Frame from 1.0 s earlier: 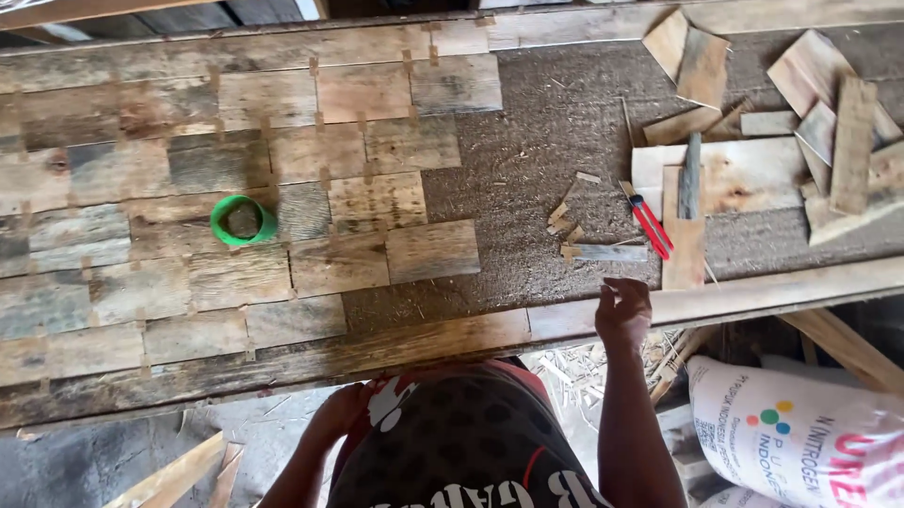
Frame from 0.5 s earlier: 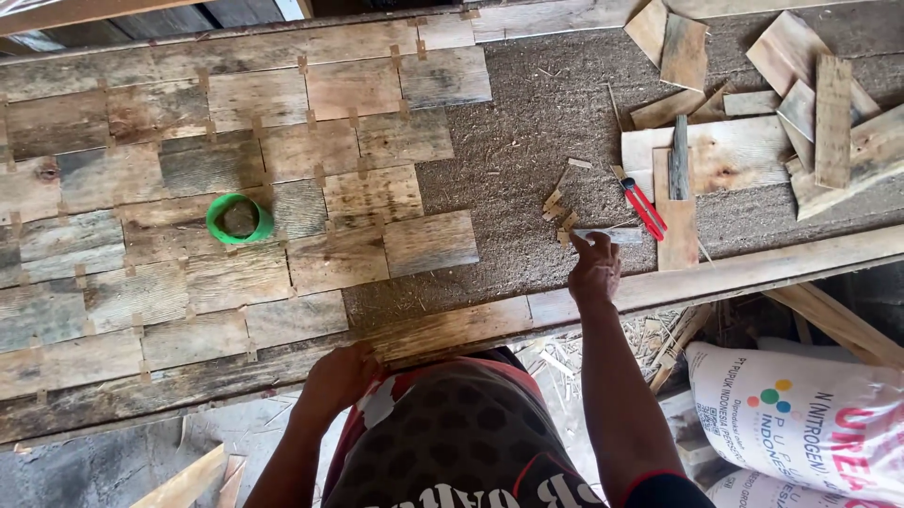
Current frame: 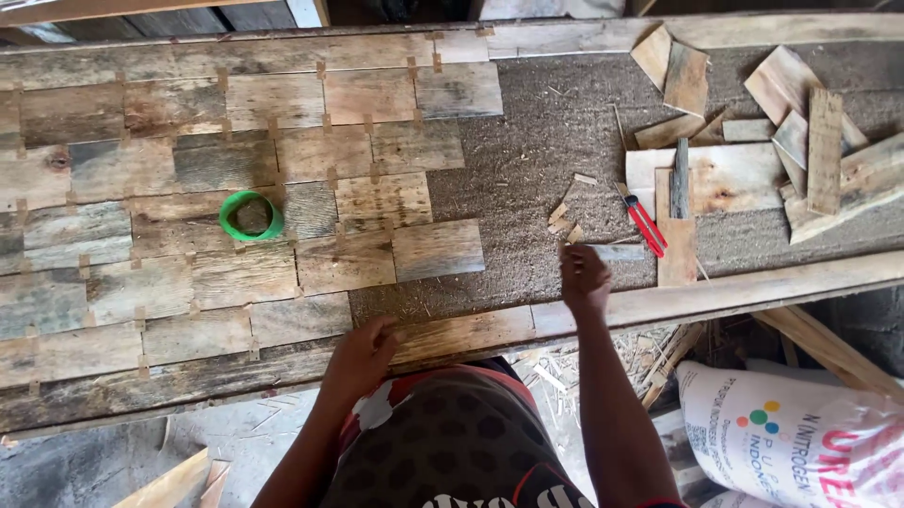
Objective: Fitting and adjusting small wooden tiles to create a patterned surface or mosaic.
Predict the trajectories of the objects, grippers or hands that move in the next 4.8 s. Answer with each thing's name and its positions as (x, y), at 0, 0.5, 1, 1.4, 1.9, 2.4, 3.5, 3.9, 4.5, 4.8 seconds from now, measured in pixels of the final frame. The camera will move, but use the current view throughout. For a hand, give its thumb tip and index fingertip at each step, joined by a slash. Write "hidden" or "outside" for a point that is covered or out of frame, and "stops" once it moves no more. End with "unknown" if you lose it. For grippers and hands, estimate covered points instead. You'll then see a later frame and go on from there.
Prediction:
small strip of brown paper tape: (569, 247) (354, 257) (285, 257) (263, 239) (282, 229) (270, 228) (281, 232) (294, 228) (475, 138) (515, 77)
left hand: (401, 338)/(392, 324) (360, 250)/(360, 251) (291, 247)/(290, 248) (278, 247)/(277, 247) (289, 225)/(265, 245) (273, 230)/(244, 229) (279, 239)/(249, 233) (296, 236)/(270, 239) (432, 188)/(416, 181) (494, 166)/(479, 147)
right hand: (564, 254)/(565, 251) (376, 257)/(373, 245) (309, 242)/(312, 243) (296, 227)/(301, 225) (305, 224)/(313, 207) (304, 217)/(306, 196) (310, 210)/(320, 203) (314, 218)/(317, 218) (475, 136)/(477, 133) (519, 70)/(521, 71)

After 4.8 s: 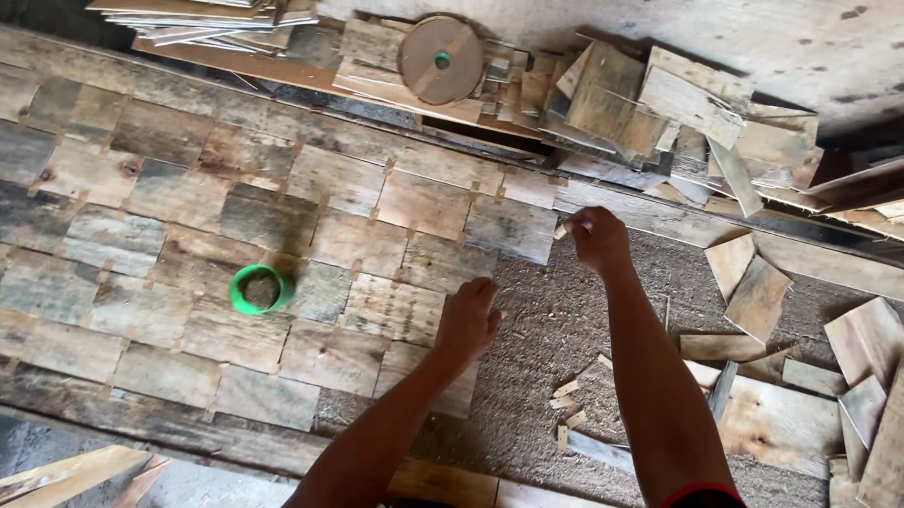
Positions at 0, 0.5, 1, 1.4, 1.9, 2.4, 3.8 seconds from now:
small strip of brown paper tape: (561, 231) (549, 205) (548, 206) (546, 203) (544, 202) (542, 203) (537, 203)
left hand: (502, 312)/(494, 287) (530, 257)/(538, 233) (540, 241)/(549, 214) (544, 242)/(548, 208) (556, 257)/(548, 207) (554, 255)/(548, 209) (508, 343)/(495, 316)
right hand: (571, 223)/(573, 224) (551, 197)/(555, 198) (552, 198)/(551, 198) (549, 201)/(552, 198) (543, 196)/(560, 193) (541, 201)/(560, 196) (543, 198)/(552, 191)

